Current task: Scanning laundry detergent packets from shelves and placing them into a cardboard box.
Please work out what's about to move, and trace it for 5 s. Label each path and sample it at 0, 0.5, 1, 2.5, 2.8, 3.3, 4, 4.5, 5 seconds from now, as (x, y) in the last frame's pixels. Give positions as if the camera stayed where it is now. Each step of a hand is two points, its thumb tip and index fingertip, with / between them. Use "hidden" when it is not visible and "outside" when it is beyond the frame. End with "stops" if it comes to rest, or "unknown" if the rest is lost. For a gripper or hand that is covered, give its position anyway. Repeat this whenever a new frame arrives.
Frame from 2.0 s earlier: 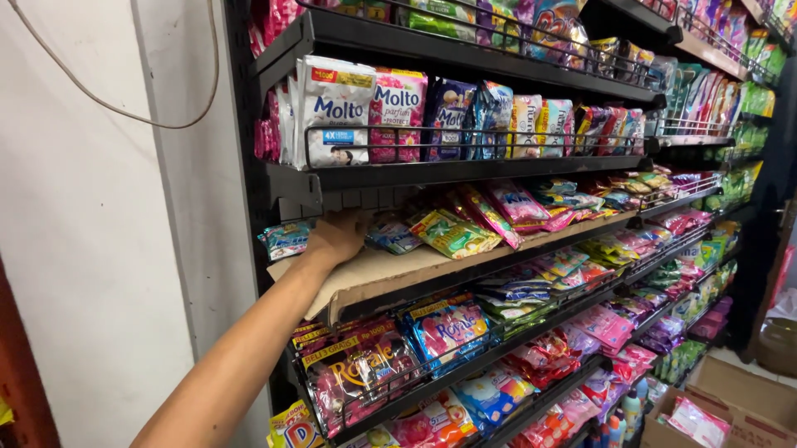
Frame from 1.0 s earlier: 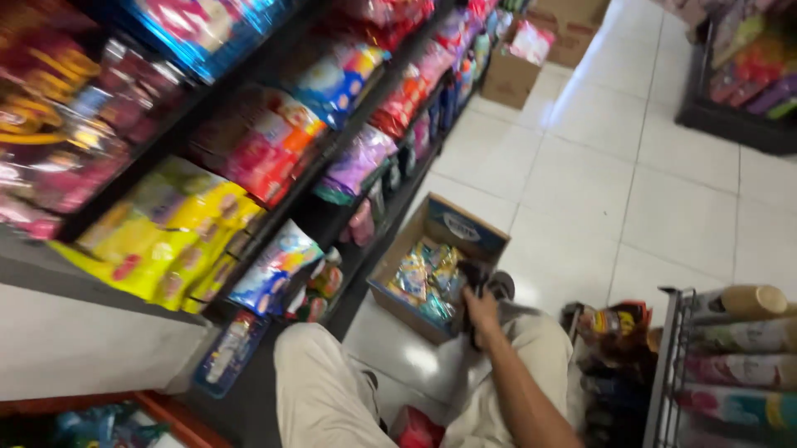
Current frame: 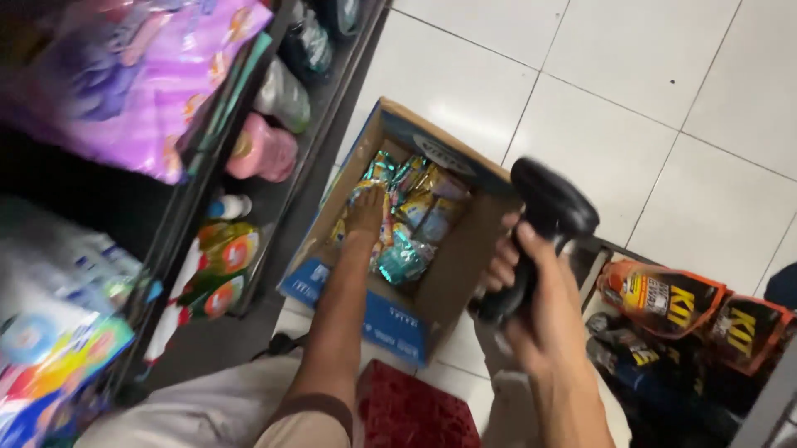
black handheld barcode scanner: (540, 224) (513, 230) (509, 256) outside outside outside (368, 432) outside outside
yellow So Klin detergent sachet: (367, 193) (367, 185) (382, 343) outside outside outside (325, 445) (182, 362) (103, 408)
left hand: (375, 209)/(379, 192) (378, 209)/(381, 199) (339, 351)/(369, 348) outside outside outside/(282, 439) (305, 444)/(319, 396) (143, 397)/(174, 351) (115, 395)/(140, 417)
right hand: (525, 232)/(510, 226) (503, 233)/(485, 225) (486, 269)/(480, 254) outside outside outside outside/(352, 429) outside outside

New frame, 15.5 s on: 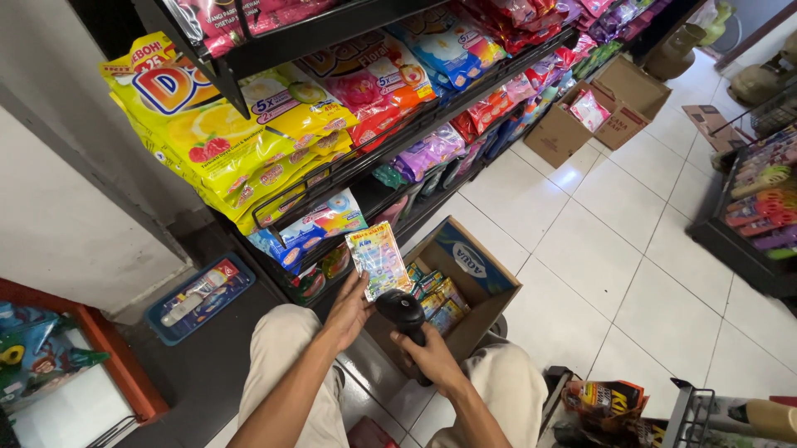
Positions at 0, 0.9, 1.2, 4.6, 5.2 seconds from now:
black handheld barcode scanner: (402, 317) (445, 306) (448, 307) hidden hidden
yellow So Klin detergent sachet: (379, 260) (386, 266) (413, 309) hidden hidden
left hand: (365, 275)/(369, 261) (369, 279)/(374, 262) (392, 306)/(408, 299) outside unknown
right hand: (393, 335)/(398, 336) (427, 310)/(427, 315) (435, 307)/(431, 305) unknown

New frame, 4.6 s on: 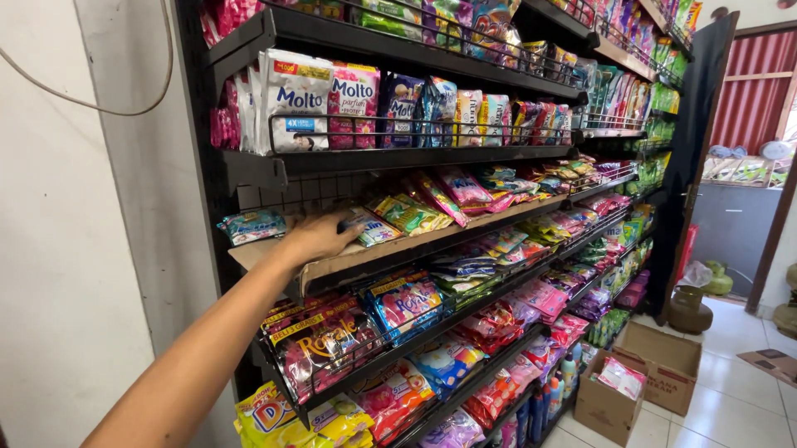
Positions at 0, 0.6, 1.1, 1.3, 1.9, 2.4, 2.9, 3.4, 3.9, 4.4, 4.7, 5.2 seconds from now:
left hand: (364, 231)/(354, 213) (352, 211)/(350, 203) outside outside outside outside outside outside outside outside outside outside

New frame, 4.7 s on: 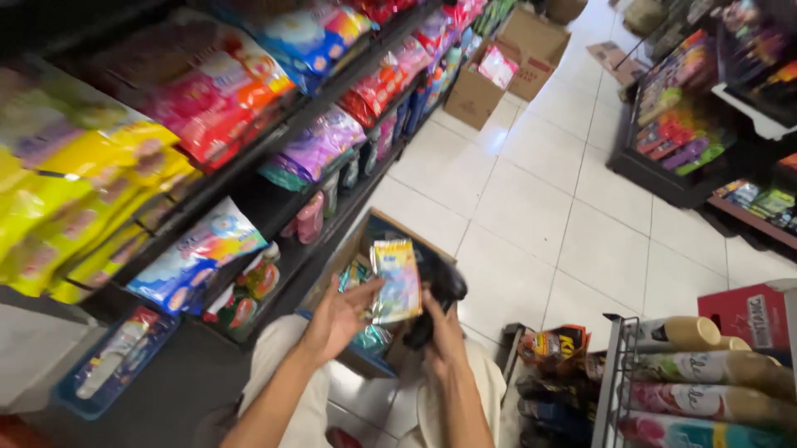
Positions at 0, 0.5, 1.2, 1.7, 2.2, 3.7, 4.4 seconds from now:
black handheld barcode scanner: (438, 294) (414, 295) (419, 292) (425, 294) (377, 317) (376, 325) (428, 292)
yellow So Klin detergent sachet: (396, 280) (366, 308) (369, 289) (354, 274) (337, 262) (342, 269) (390, 296)
left hand: (336, 277)/(380, 282) (351, 308)/(348, 291) (365, 315)/(362, 288) (366, 315)/(351, 278) (350, 304)/(329, 269) (352, 307)/(333, 273) (379, 323)/(380, 297)
right hand: (431, 295)/(428, 291) (392, 305)/(397, 296) (392, 305)/(400, 294) (406, 301)/(409, 293) (376, 341)/(379, 325) (374, 346)/(377, 326) (406, 306)/(416, 299)

